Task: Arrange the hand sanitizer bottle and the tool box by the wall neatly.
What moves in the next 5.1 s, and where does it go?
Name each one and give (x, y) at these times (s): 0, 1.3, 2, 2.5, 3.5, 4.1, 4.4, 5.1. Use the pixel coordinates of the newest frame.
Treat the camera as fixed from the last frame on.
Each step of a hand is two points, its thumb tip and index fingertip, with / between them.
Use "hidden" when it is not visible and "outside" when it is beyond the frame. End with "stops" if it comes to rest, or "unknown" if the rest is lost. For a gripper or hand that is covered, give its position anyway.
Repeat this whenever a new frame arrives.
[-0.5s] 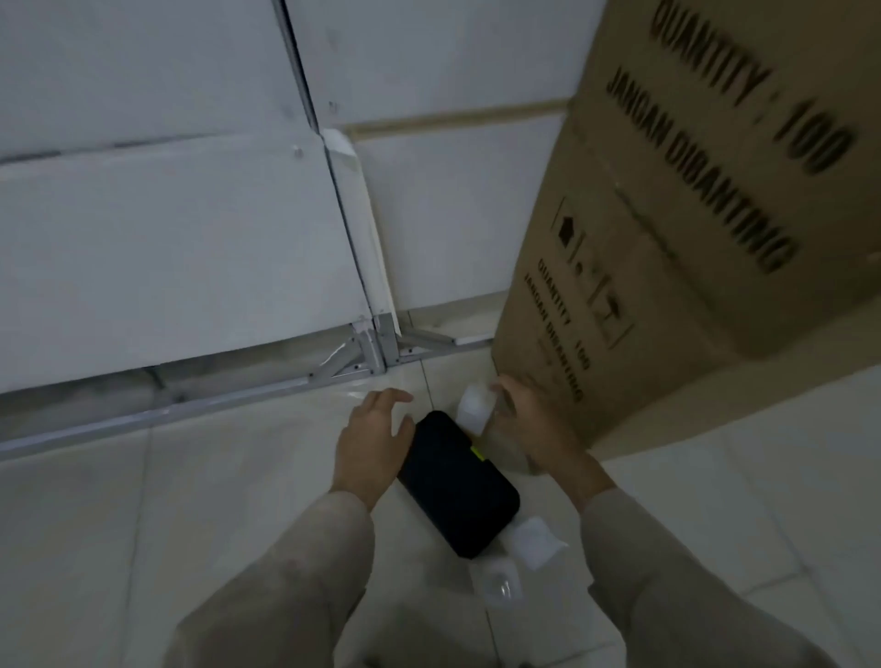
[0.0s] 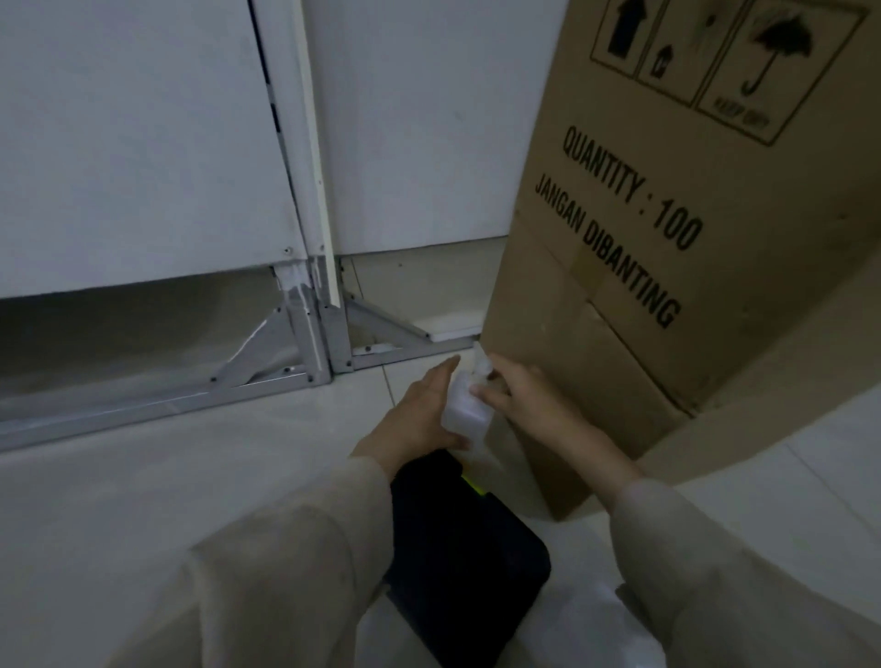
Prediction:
white pump bottle with orange base: (468, 401) (479, 332) stops
white pump sanitizer bottle: (600, 634) hidden (591, 633) (599, 609) (433, 348) (440, 338) stops
translucent pump sanitizer bottle: hidden hidden outside outside (385, 363) (401, 347) stops
black tool box with green latch: (461, 558) (461, 558) (461, 558) (461, 558) (461, 558) (461, 558) (461, 558) (433, 503)
left hand: (478, 445)/(459, 359) (502, 367)/(477, 327) outside/(578, 657) outside/(532, 621) (390, 370)/(374, 323) (399, 363)/(372, 311) (398, 368)/(361, 328) (404, 585)/(411, 470)
right hand: (473, 385)/(473, 364) (559, 480)/(539, 485) outside/(599, 576) (588, 665)/(591, 549) (429, 360)/(454, 313) (437, 402)/(444, 366) (438, 408)/(438, 377) (462, 566)/(432, 467)

